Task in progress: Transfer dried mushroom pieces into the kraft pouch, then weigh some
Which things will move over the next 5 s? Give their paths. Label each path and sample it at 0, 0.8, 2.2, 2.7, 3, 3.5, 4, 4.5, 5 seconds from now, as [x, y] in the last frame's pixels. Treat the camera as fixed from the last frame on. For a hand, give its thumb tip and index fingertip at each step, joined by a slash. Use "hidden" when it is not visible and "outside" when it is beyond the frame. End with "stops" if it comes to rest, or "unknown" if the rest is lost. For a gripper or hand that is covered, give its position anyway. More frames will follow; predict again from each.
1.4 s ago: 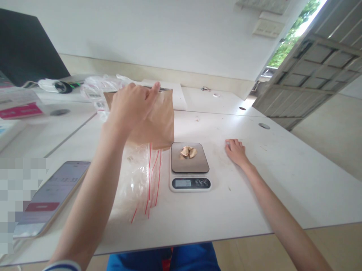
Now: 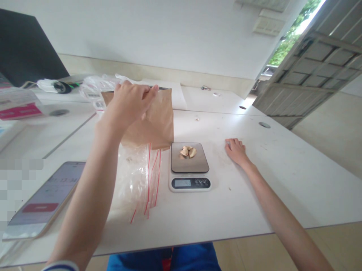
left hand: [153, 91]/[146, 105] [151, 43]/[150, 79] [156, 86]/[155, 99] [158, 91]/[146, 105] [159, 92]/[150, 107] [158, 94]/[152, 101] [156, 96]/[153, 101] [162, 95]/[153, 108] [164, 99]/[155, 110]

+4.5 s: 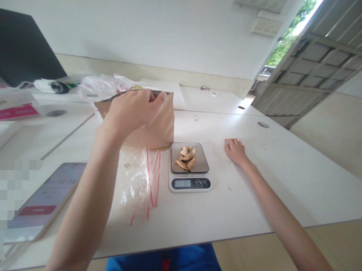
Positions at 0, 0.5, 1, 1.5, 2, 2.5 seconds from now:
pale dried mushroom slice: hidden hidden hidden [155, 85] [206, 148] [209, 149]
left hand: [162, 95]/[153, 109] [164, 99]/[154, 111] [168, 94]/[155, 104] [160, 84]/[153, 77] [209, 152]/[209, 145] [202, 146]/[211, 143]
right hand: [227, 145]/[224, 142] [227, 145]/[224, 142] [227, 145]/[224, 142] [226, 145]/[224, 142] [220, 141]/[217, 133] [206, 152]/[211, 139]

